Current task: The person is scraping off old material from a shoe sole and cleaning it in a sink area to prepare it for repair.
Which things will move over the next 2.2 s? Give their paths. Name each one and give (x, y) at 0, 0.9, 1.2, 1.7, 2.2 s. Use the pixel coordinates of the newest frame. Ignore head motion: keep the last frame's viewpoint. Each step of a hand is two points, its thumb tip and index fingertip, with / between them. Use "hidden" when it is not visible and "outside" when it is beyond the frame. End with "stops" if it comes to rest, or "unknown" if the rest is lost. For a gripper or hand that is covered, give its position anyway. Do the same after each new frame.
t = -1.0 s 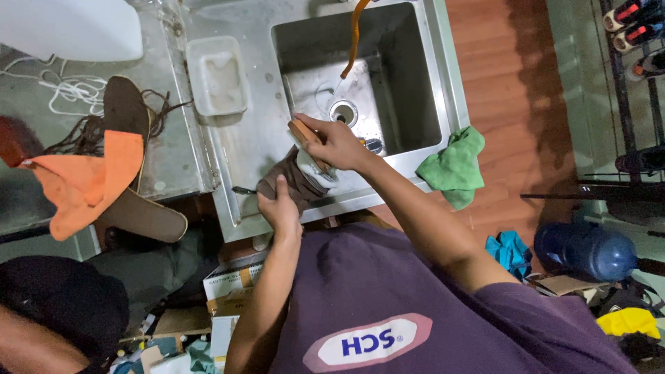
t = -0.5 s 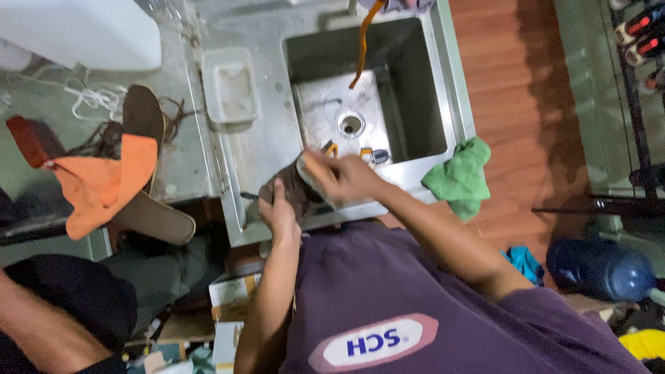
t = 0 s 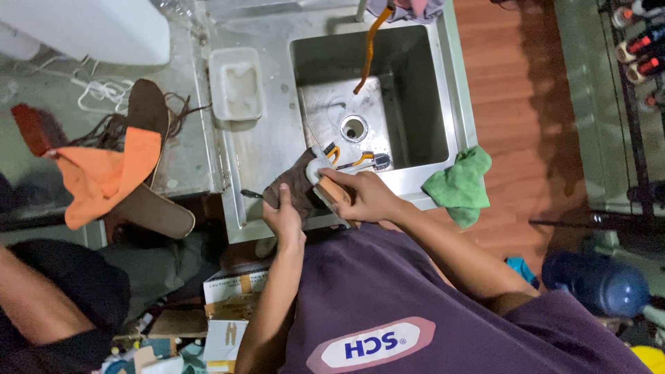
wooden scrub brush: (335, 197) (337, 198) (322, 187) (331, 202) (324, 179)
left hand: (284, 184)/(277, 187) (281, 191)/(275, 196) (278, 187)/(270, 196) (278, 201)/(269, 209) (277, 213)/(270, 219)
right hand: (332, 197)/(319, 164) (331, 198)/(319, 169) (314, 180)/(303, 158) (322, 179)/(316, 170) (316, 176)/(317, 181)

